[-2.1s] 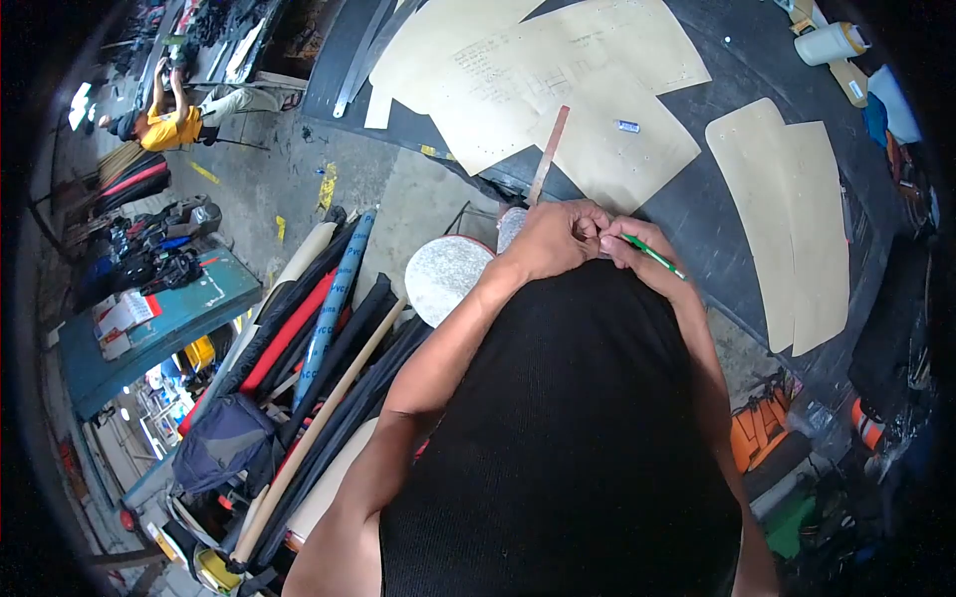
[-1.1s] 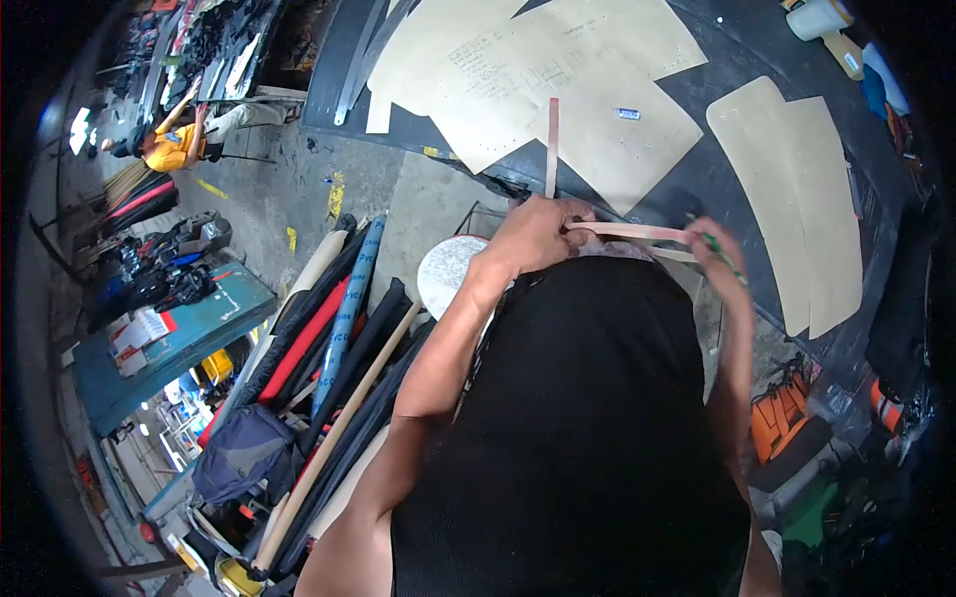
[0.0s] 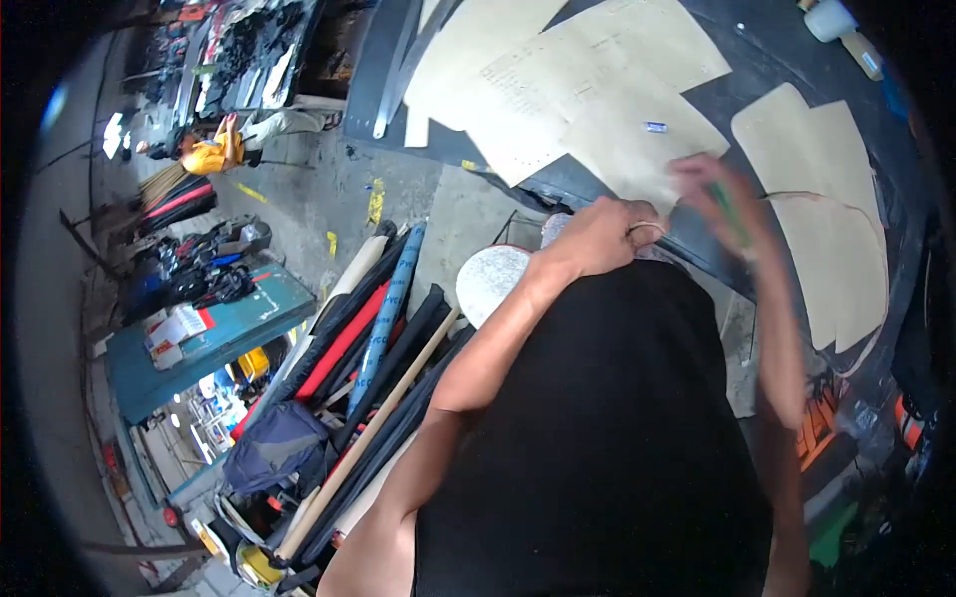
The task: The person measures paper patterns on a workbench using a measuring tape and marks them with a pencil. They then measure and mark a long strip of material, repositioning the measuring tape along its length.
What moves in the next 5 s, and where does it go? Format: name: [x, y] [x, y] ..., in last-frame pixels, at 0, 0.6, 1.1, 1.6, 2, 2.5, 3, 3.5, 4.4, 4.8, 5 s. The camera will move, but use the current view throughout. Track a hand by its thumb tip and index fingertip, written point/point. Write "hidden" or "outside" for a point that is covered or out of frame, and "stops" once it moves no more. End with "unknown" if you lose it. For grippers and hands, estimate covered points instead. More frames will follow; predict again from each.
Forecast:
pink measuring tape: [844, 206] [821, 184] [807, 185] [804, 181] [801, 183] [803, 186] [807, 186] [809, 184] [837, 193] stops
green pencil: [727, 212] [690, 229] [706, 206] [689, 197] [714, 208] [712, 216] [711, 217] [717, 221] [743, 242] stops
small square paper pattern: [645, 146] [645, 146] [650, 143] [651, 141] [679, 160] stops
left hand: [650, 235]/[649, 224] [635, 199]/[635, 191] [591, 123]/[591, 107] [610, 156]/[597, 120] [631, 198]/[631, 161] [646, 214]/[653, 174] [644, 211]/[650, 164] [641, 208]/[651, 163] [639, 212]/[654, 165] [640, 210]/[655, 165] [645, 205]/[658, 163]
right hand: [686, 186]/[680, 173] [652, 214]/[653, 213] [682, 185]/[681, 185] [675, 173]/[675, 171] [697, 183]/[697, 183] [700, 195]/[703, 193] [700, 192]/[702, 188] [702, 194]/[705, 191] [739, 222]/[743, 217] stops

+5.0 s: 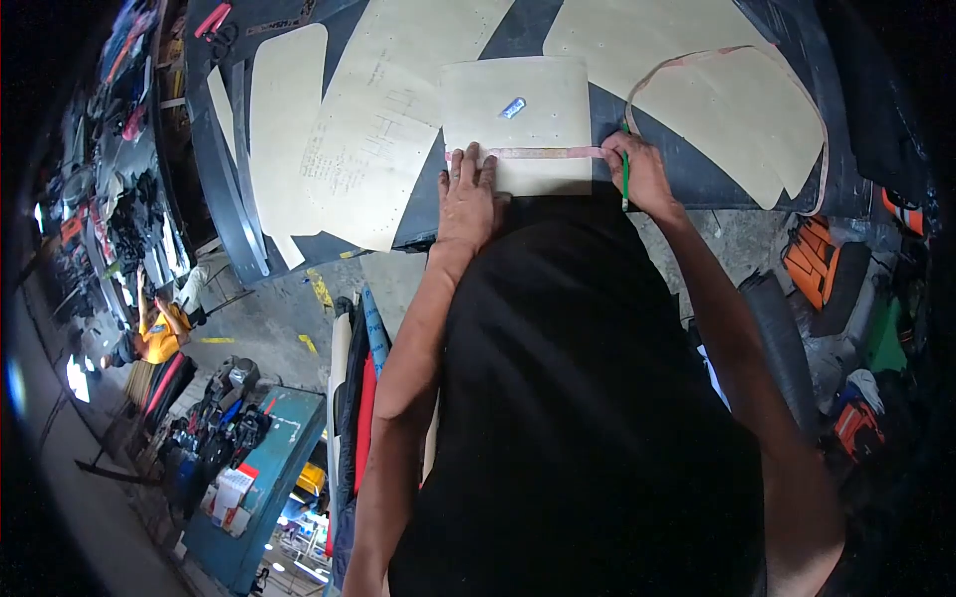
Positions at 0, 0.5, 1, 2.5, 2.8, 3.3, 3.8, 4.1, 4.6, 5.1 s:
pink measuring tape: [699, 54] [699, 53] [693, 51] [665, 152] [664, 152] [674, 154] [713, 142] [713, 144] [709, 145] [699, 132]
green pencil: [624, 172] [635, 173] [633, 170] [586, 167] [586, 166] [604, 168] [623, 169] stops
left hand: [504, 200]/[491, 152] [565, 170]/[571, 141] [563, 163]/[569, 136] [442, 155]/[434, 150] [442, 156]/[435, 150] [444, 156]/[437, 151] [443, 156]/[436, 153] [442, 156]/[436, 154] [443, 156]/[436, 152] [452, 156]/[443, 135]
right hand: [610, 150]/[609, 147] [600, 160]/[603, 154] [590, 158]/[595, 154] [559, 154]/[565, 151] [558, 151]/[566, 148] [578, 149]/[584, 147] [606, 151]/[608, 147] stops

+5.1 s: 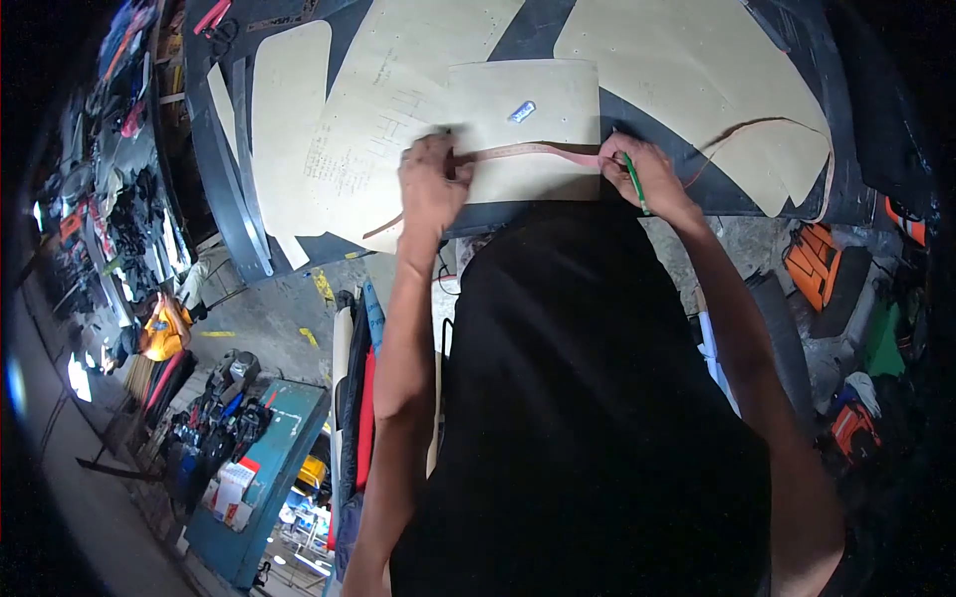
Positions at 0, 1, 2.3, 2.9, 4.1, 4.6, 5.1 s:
pink measuring tape: [710, 145] [681, 161] [630, 201] [501, 250] [406, 271] [330, 282] [341, 268]
green pencil: [635, 179] [596, 200] [535, 223] [559, 231] [608, 13] [336, 119] [351, 100]
small square paper pattern: [524, 130] [524, 130] [524, 130] [524, 130] [570, 62] [580, 65] [580, 65]
large paper pattern with handwriting: [391, 107] [391, 107] [391, 107] [391, 107] [391, 107] [383, 132] [406, 101]
left hand: [461, 161]/[452, 139] [539, 190]/[541, 158] [457, 225]/[454, 211] [454, 276]/[452, 263] [383, 288]/[381, 274] [378, 279]/[376, 257] [379, 268]/[376, 251]
right hand: [611, 162]/[611, 158] [560, 189]/[558, 176] [494, 214]/[496, 205] [531, 215]/[533, 205] [596, 19]/outside [338, 132]/[306, 120] [343, 97]/[325, 96]

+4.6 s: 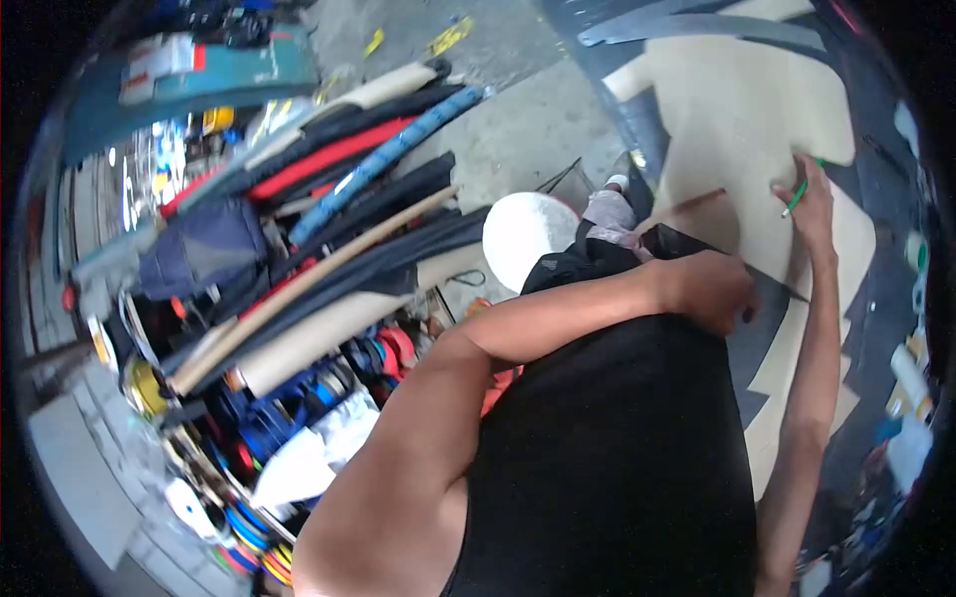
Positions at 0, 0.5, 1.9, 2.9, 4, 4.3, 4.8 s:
pink measuring tape: [680, 210] [674, 200] [772, 225] [722, 348] [724, 211] [713, 185] [710, 161]
green pencil: [799, 193] [796, 182] hidden [695, 439] [836, 123] [854, 133] [847, 119]
large paper pattern with handwriting: [762, 201] [772, 204] [822, 230] stops
rounded paper pattern: [754, 90] [754, 90] [754, 90] [754, 90] [748, 98] [771, 137] [783, 152]
left hand: [728, 322]/[742, 313] [717, 293]/[729, 287] [723, 251]/[741, 258] [742, 218]/[753, 216] [641, 175]/[646, 164] [640, 168]/[646, 162] [654, 162]/[659, 158]
right hand: [785, 185]/[800, 154] [797, 172]/[801, 154] [742, 273]/[713, 276] [697, 425]/[698, 427] [825, 106]/[837, 102] [844, 119]/[854, 116] [837, 108]/[844, 103]

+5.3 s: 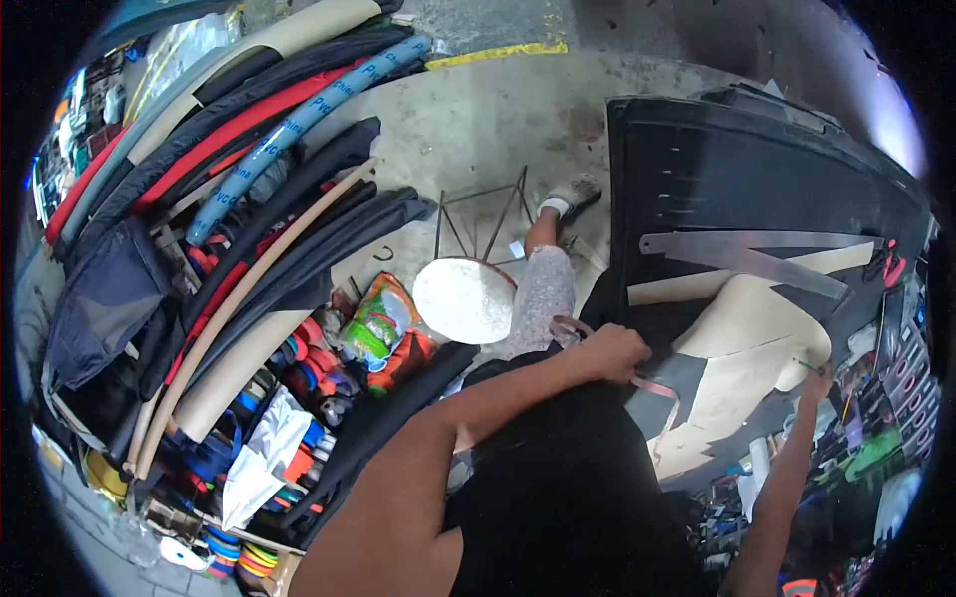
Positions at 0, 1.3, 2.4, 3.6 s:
pink measuring tape: [665, 394] [669, 400] [662, 431] [665, 428]
green pencil: [811, 367] [733, 380] [597, 459] [503, 393]
rounded paper pattern: [754, 325] [770, 339] [782, 315] [782, 315]
left hand: [629, 371]/[631, 361] [634, 374]/[641, 363] [618, 388]/[626, 385] [647, 413]/[649, 412]
right hand: [814, 362]/[817, 363] [738, 373]/[755, 369] [599, 460]/[601, 462] [509, 402]/[501, 384]

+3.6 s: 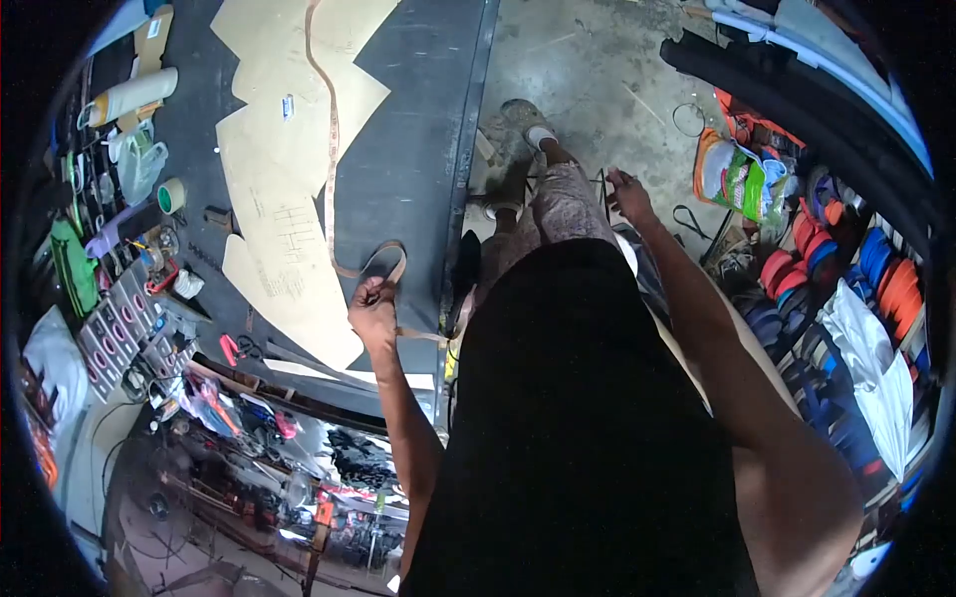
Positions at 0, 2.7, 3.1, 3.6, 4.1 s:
pink measuring tape: [333, 142] hidden hidden [385, 188] [450, 338]
green pencil: [609, 179] hidden [517, 141] [715, 46] [342, 352]
long narrow paper strip: hidden hidden [509, 129] [599, 44] [373, 329]

